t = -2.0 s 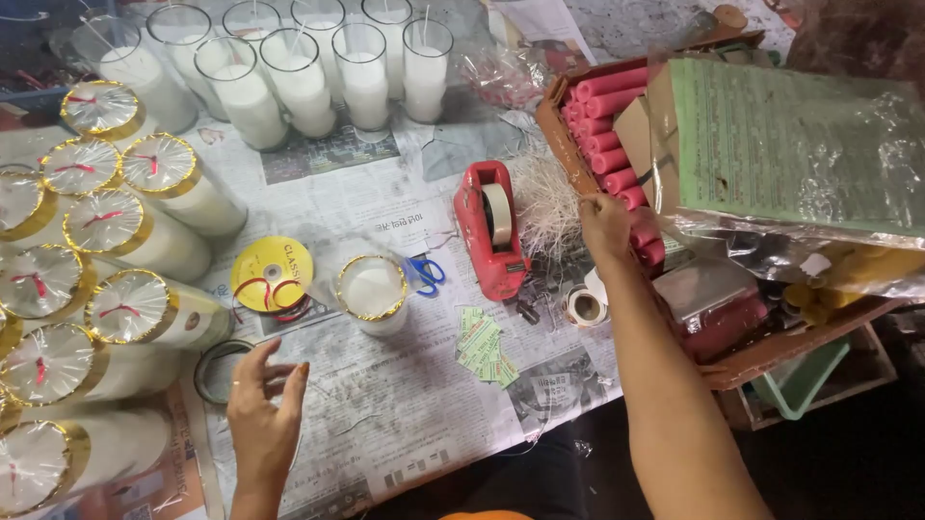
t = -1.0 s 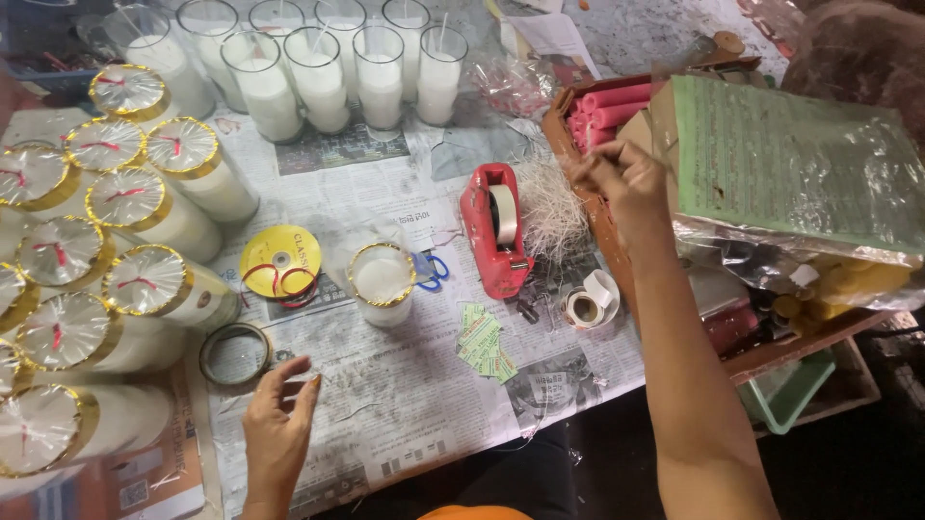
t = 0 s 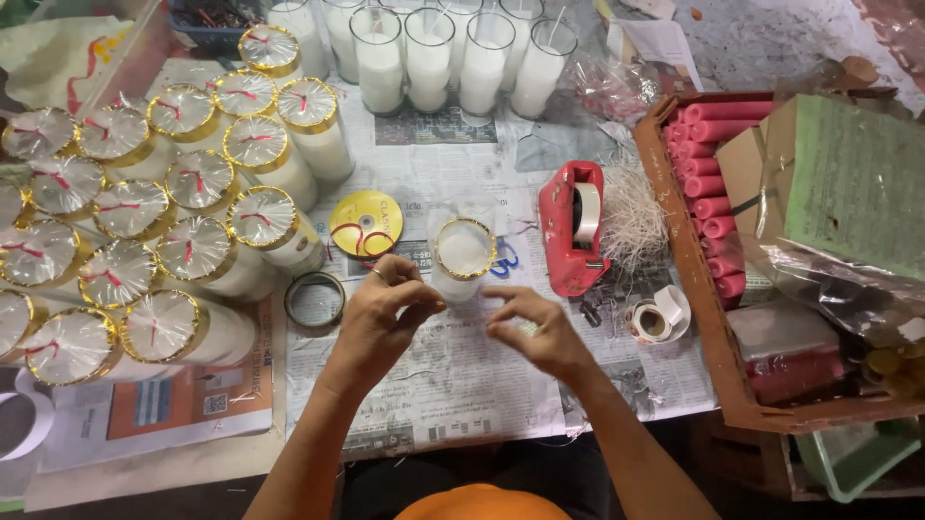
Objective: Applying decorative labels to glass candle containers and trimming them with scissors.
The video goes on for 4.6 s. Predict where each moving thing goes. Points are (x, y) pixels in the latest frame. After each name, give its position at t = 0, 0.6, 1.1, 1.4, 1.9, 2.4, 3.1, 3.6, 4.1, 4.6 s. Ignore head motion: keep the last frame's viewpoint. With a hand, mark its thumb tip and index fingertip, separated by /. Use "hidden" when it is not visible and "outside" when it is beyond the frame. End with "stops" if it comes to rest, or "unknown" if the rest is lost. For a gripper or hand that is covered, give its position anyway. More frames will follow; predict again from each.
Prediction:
gold-rimmed glass candle in cellophane: (462, 257) (462, 257) (458, 276) (460, 274) (462, 272) (471, 268) (475, 263) (471, 267) (470, 268) (609, 302)
thin white string: (462, 308) hidden hidden hidden hidden hidden (497, 245) (490, 236) (471, 297) (467, 273)
left hand: (438, 299)/(436, 301) (447, 290)/(416, 238) (478, 269)/(464, 227) (476, 260)/(462, 242) (471, 251)/(474, 237) (479, 243)/(482, 236) (481, 240)/(484, 240) (478, 239)/(485, 239) (488, 239)/(477, 238) (574, 270)/(562, 261)
right hand: (489, 331)/(491, 326) (526, 290)/(522, 270) (466, 256)/(470, 236) (468, 239)/(466, 240) (481, 240)/(479, 242) (490, 236)/(496, 261) (504, 248)/(502, 250) (496, 235)/(500, 241) (475, 314)/(470, 314) (491, 273)/(490, 289)

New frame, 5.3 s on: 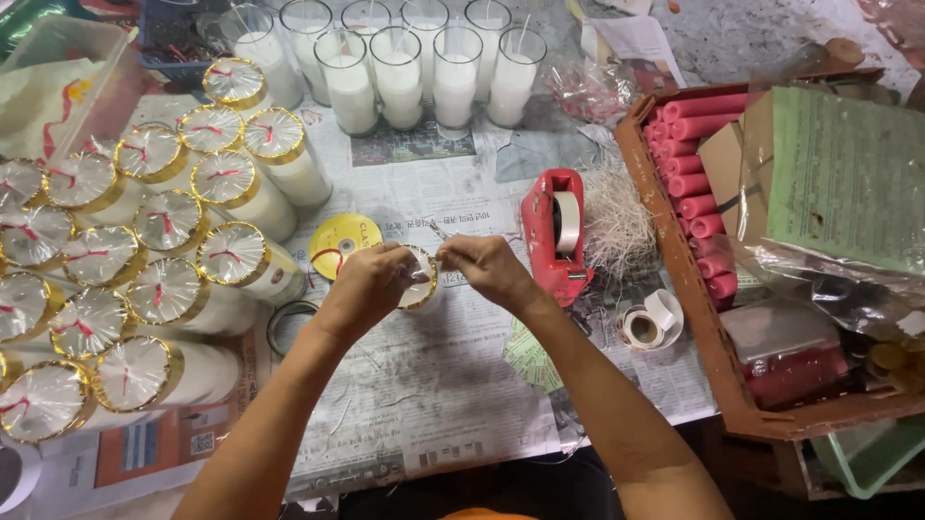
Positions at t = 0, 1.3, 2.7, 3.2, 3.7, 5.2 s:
gold-rimmed glass candle in cellophane: (415, 280) (522, 306) (450, 284) (453, 275) (441, 270) (443, 270)
thin white string: (434, 260) hidden (464, 254) (451, 284) (459, 273) (408, 273)
left hand: (414, 276)/(410, 276) (494, 298)/(493, 308) (453, 261)/(445, 256) (446, 253)/(438, 262) (426, 252)/(428, 255) (409, 244)/(399, 252)
right hand: (440, 256)/(436, 265) (435, 302)/(408, 298) (489, 229)/(487, 245) (470, 280)/(455, 299) (483, 249)/(477, 272) (387, 318)/(404, 324)

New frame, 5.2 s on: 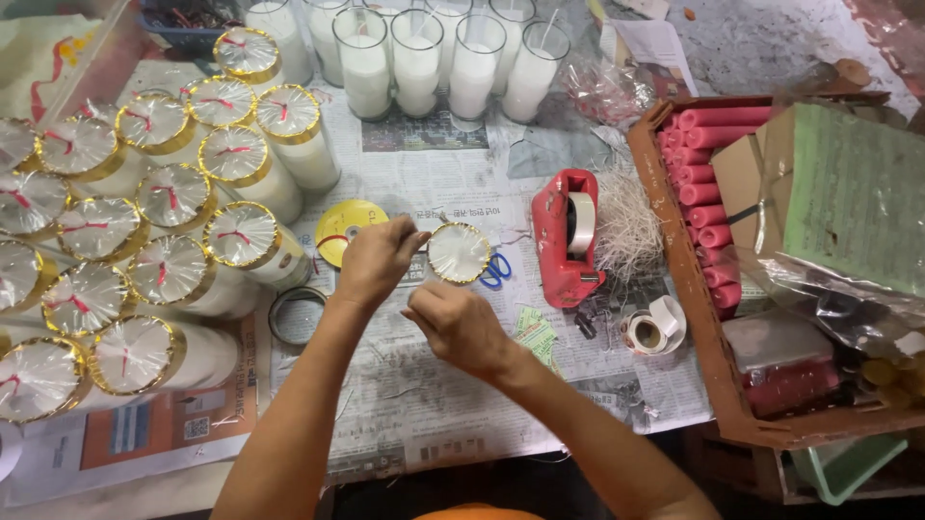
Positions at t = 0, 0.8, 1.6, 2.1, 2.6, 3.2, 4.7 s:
blue-handled scissors: (493, 269) (493, 269) (493, 269) (493, 269) (493, 269) hidden (468, 291)
thin white string: (425, 266) (415, 226) (419, 244) (431, 233) (449, 261) (432, 266) (433, 258)
left hand: (425, 235)/(413, 243) (419, 235)/(420, 237) (417, 238)/(410, 244) (416, 249)/(416, 256) (443, 303)/(436, 314) (419, 270)/(422, 272) (429, 259)/(425, 263)
right hand: (405, 310)/(422, 318) (410, 220)/(414, 223) (417, 279)/(419, 235) (435, 200)/(444, 207) (457, 197)/(461, 209) (495, 273)/(498, 268) (480, 302)/(456, 297)

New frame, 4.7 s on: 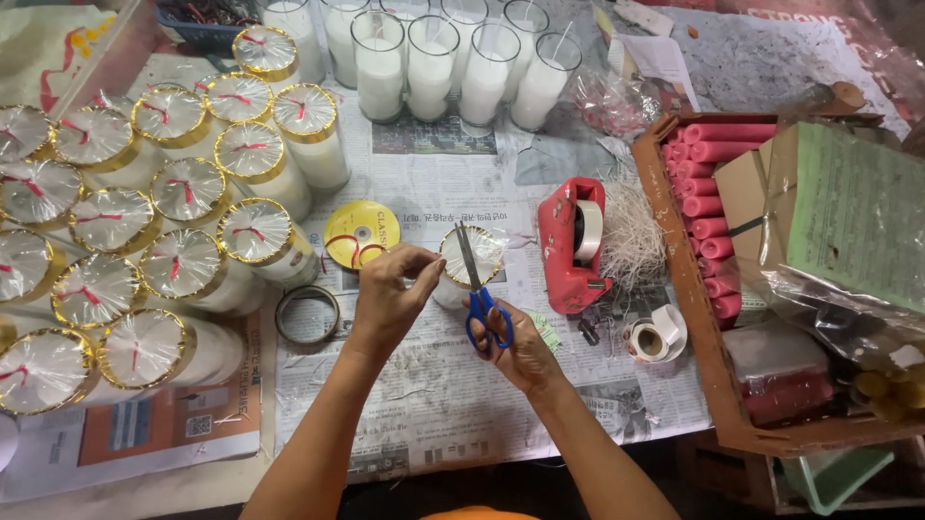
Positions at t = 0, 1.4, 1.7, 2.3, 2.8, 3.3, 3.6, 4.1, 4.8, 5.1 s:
blue-handled scissors: (480, 295) (507, 265) stops
red ribbon: (354, 251) (415, 297) (429, 321) (480, 268) (467, 234) (459, 238) (461, 229) (470, 229) (463, 233) (465, 224)
left hand: (447, 261)/(443, 265) (406, 321)/(406, 315) (417, 336)/(415, 323) (462, 268)/(458, 254) (466, 264)/(474, 268) (452, 220)/(448, 215) (453, 214)/(449, 213) (460, 255)/(458, 255) (459, 255)/(456, 249) (461, 254)/(466, 229)
right hand: (493, 306)/(468, 300) (410, 297)/(405, 296) (472, 301)/(469, 299) (502, 269)/(505, 268) (473, 230)/(469, 225) (467, 238)/(461, 236) (465, 240)/(461, 238) (472, 244)/(469, 237) (478, 247)/(465, 240) (474, 238)/(467, 237)

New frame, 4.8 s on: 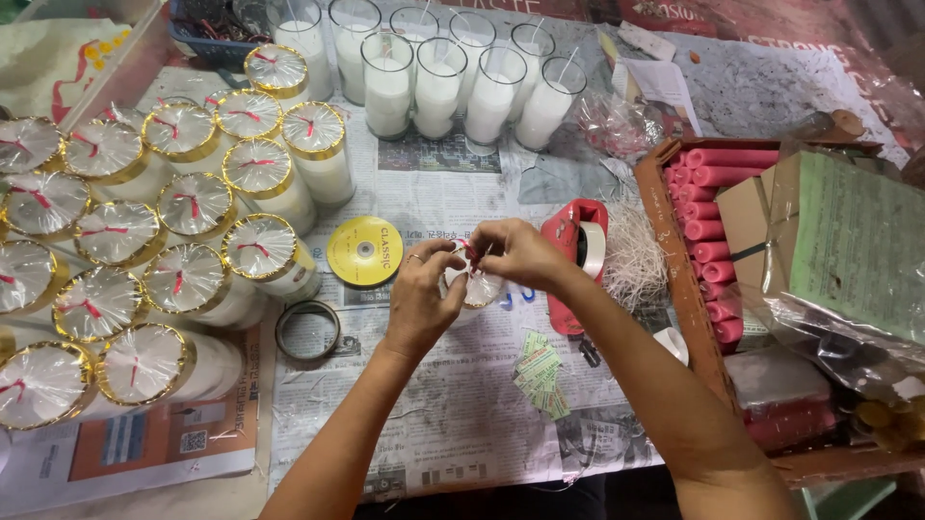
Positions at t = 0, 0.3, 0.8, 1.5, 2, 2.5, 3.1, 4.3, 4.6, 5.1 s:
blue-handled scissors: (516, 293) (516, 293) (516, 293) (516, 293) (512, 283) (498, 316) (514, 330) (471, 318) (471, 313) (563, 305)
red ribbon: (468, 254) (470, 246) (467, 232) (458, 230) (415, 257) (458, 262) (460, 269) stops
left hand: (463, 275)/(461, 270) (465, 275)/(470, 250) (468, 259)/(467, 269) (466, 282)/(465, 294) (487, 310)/(493, 245) (464, 278)/(462, 243) (452, 264)/(454, 257) (438, 262)/(441, 272) (438, 264)/(441, 274) (482, 301)/(462, 237)
right hand: (482, 267)/(469, 260) (478, 259)/(472, 258) (474, 240)/(470, 238) (476, 231)/(474, 228) (513, 294)/(519, 279) (492, 321)/(498, 299) (511, 333)/(507, 310) (477, 313)/(455, 311) (478, 311)/(455, 305) (566, 310)/(547, 289)

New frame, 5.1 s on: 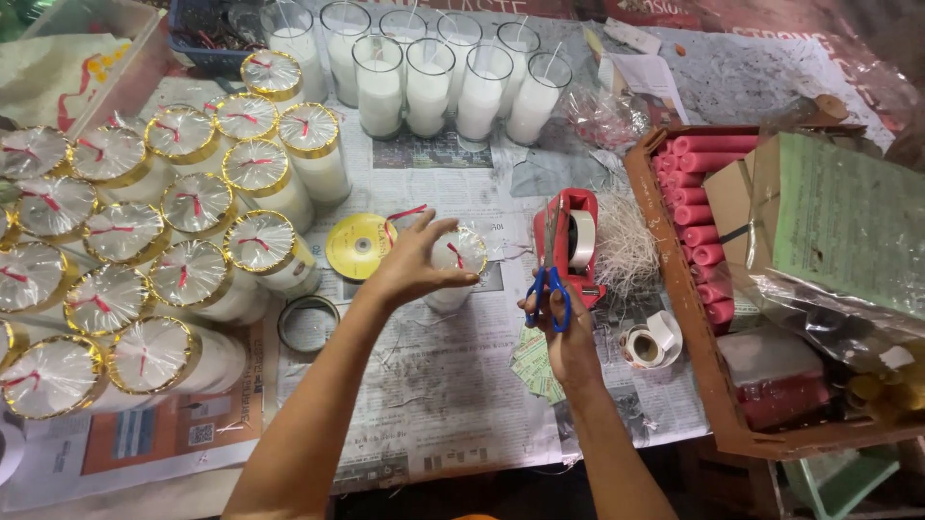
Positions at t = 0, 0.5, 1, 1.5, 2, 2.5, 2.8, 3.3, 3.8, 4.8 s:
gold-rimmed glass candle in cellophane: (455, 266) (453, 271) (451, 272) (452, 275) (453, 275) (451, 277) (452, 274) (453, 270) (461, 267) (346, 119)
blue-handled scissors: (549, 276) (533, 290) (504, 266) (503, 265) (502, 261) (498, 258) (492, 250) (502, 255) stops
left hand: (476, 284)/(455, 224) (471, 244)/(466, 235) (464, 238)/(465, 237) (464, 238)/(461, 244) (467, 235)/(464, 241) (477, 235)/(473, 240) (482, 229)/(477, 231) (395, 353)/(398, 298) (459, 290)/(456, 205) (364, 116)/(337, 63)
right hand: (557, 291)/(539, 272) (539, 328)/(542, 285) (513, 288)/(508, 254) (508, 287)/(502, 255) (511, 282)/(504, 249) (505, 272)/(495, 248) (501, 265)/(490, 241) (504, 273)/(509, 258) (479, 312)/(487, 280) (468, 327)/(474, 297)

